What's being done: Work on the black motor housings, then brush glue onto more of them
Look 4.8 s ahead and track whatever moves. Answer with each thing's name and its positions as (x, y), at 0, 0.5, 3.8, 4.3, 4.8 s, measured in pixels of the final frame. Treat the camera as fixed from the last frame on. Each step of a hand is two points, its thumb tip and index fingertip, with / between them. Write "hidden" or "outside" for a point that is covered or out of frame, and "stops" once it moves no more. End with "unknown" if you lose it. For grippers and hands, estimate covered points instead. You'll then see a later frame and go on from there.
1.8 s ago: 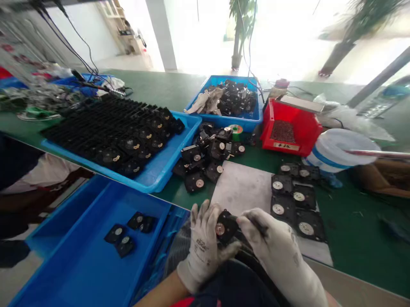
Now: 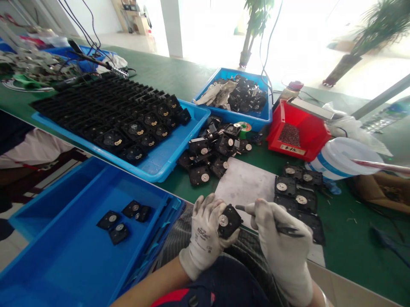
black motor housing with metal disc: (229, 221) (230, 221) (269, 219) (265, 228) (263, 229)
slim dark metal file: (272, 223) (265, 219) hidden hidden hidden
blue power adapter with white cable: (379, 236) (379, 236) hidden (282, 234) (280, 236)
left hand: (236, 225)/(226, 206) (238, 225)/(228, 206) (266, 219)/(262, 205) (269, 239)/(278, 216) (265, 241)/(277, 219)
right hand: (263, 203)/(251, 217) (252, 201)/(243, 215) unknown

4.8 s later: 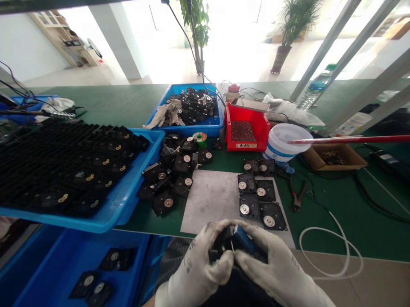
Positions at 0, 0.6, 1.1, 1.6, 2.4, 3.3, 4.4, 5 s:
black motor housing with metal disc: (224, 241) (224, 251) (220, 249) (226, 233) hidden (218, 239) stops
blue power adapter with white cable: (243, 240) (244, 247) (240, 243) (245, 228) (250, 234) (246, 242) stops
left hand: (227, 254)/(236, 225) (229, 264)/(237, 233) (227, 257)/(231, 236) (213, 231)/(224, 212) unknown
right hand: (240, 250)/(226, 227) (241, 260)/(226, 230) (237, 252)/(225, 241) (234, 227)/(227, 216) (252, 222)/(243, 225) (238, 229)/(238, 238) (236, 229)/(236, 241) (235, 232)/(235, 241)

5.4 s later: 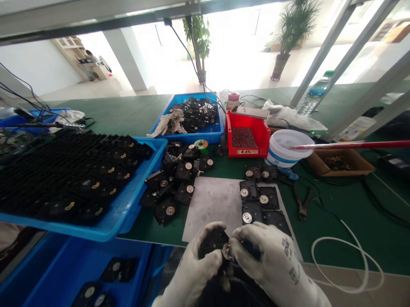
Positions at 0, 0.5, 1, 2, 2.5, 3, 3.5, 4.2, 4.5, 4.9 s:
black motor housing with metal disc: (217, 246) (214, 243) (217, 240) (217, 243) (215, 245) (67, 284) (76, 283) (95, 281) stops
black motor housing with metal disc: (252, 213) (252, 213) (252, 213) (252, 213) (252, 213) (252, 213) (252, 213) (252, 233) (252, 254) (241, 257)
blue power adapter with white cable: (247, 248) (244, 245) (245, 245) (245, 247) (244, 247) (286, 241) (336, 233) (303, 233) (278, 249) (271, 261)
left hand: (228, 247)/(223, 228) (224, 244)/(220, 224) (224, 242)/(219, 220) (225, 245)/(220, 224) (226, 248)/(221, 226) (71, 269)/(68, 273) (109, 248)/(101, 247) (243, 243)/(253, 237) (246, 279)/(247, 241) (246, 271)/(241, 241)
right hand: (237, 236)/(237, 247) (233, 240)/(233, 235) (237, 238)/(233, 240) (235, 240)/(233, 243) (232, 240)/(232, 244) unknown

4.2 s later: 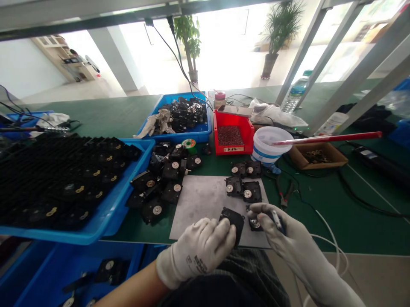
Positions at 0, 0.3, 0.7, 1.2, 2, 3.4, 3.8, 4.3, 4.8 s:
black motor housing with metal disc: (232, 225) (227, 244) (219, 248) (215, 235) (210, 245) stops
blue power adapter with white cable: (277, 222) (254, 237) (248, 249) (241, 233) (247, 242) (238, 241) stops
left hand: (224, 235)/(234, 229) (223, 267)/(224, 232) (224, 260)/(222, 234) (221, 236)/(220, 223) (210, 239)/(216, 221) (218, 249)/(217, 225) stops
right hand: (253, 214)/(252, 215) (229, 234)/(225, 226) (229, 249)/(224, 235) (223, 229)/(224, 227) (238, 227)/(238, 235) (224, 230)/(223, 242) (225, 230)/(224, 241) (226, 232)/(227, 244) (226, 234)/(226, 245)

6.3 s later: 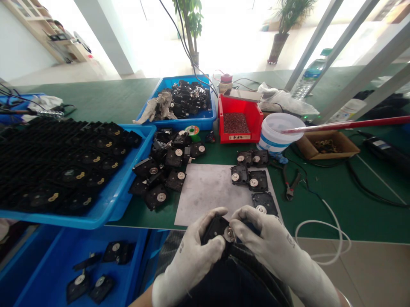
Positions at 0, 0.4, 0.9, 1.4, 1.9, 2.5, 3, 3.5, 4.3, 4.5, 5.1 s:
blue power adapter with white cable: (249, 227) (248, 227) (248, 228) (247, 228) (247, 229) (259, 228) (249, 224) stops
left hand: (226, 239)/(224, 213) (226, 239)/(224, 213) (224, 238)/(223, 213) (223, 236)/(221, 212) (224, 233)/(221, 211) (223, 223)/(219, 205) (223, 230)/(225, 207) (221, 231)/(225, 208) (221, 233)/(226, 209) (220, 234)/(226, 209) (221, 229)/(224, 208)
right hand: (232, 221)/(233, 231) (231, 220)/(231, 231) (231, 222)/(230, 232) (231, 222)/(231, 232) (231, 222)/(231, 232) (256, 194)/(246, 226) (237, 211)/(242, 224) (234, 214)/(241, 227) stops

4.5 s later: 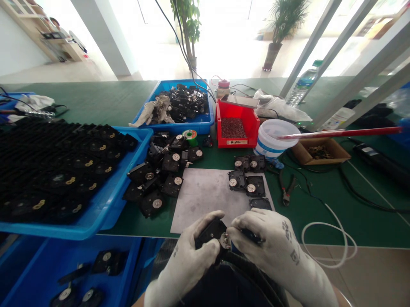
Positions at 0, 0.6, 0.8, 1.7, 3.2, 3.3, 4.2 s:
black motor housing with metal disc: (215, 236) (213, 235) (214, 235) (214, 231) (218, 216) (221, 223) (214, 238)
blue power adapter with white cable: (248, 236) (247, 235) (247, 235) (247, 232) (292, 179) hidden hidden
left hand: (218, 243)/(224, 216) (218, 238)/(222, 215) (219, 237)/(222, 214) (220, 233)/(221, 212) (203, 205)/(217, 198) (200, 205)/(224, 202) (221, 236)/(235, 224)
right hand: (231, 225)/(238, 239) (231, 225)/(239, 238) (231, 226)/(240, 238) (232, 221)/(242, 236) (280, 176)/(282, 170) (242, 225)/(242, 204) (210, 251)/(233, 247)

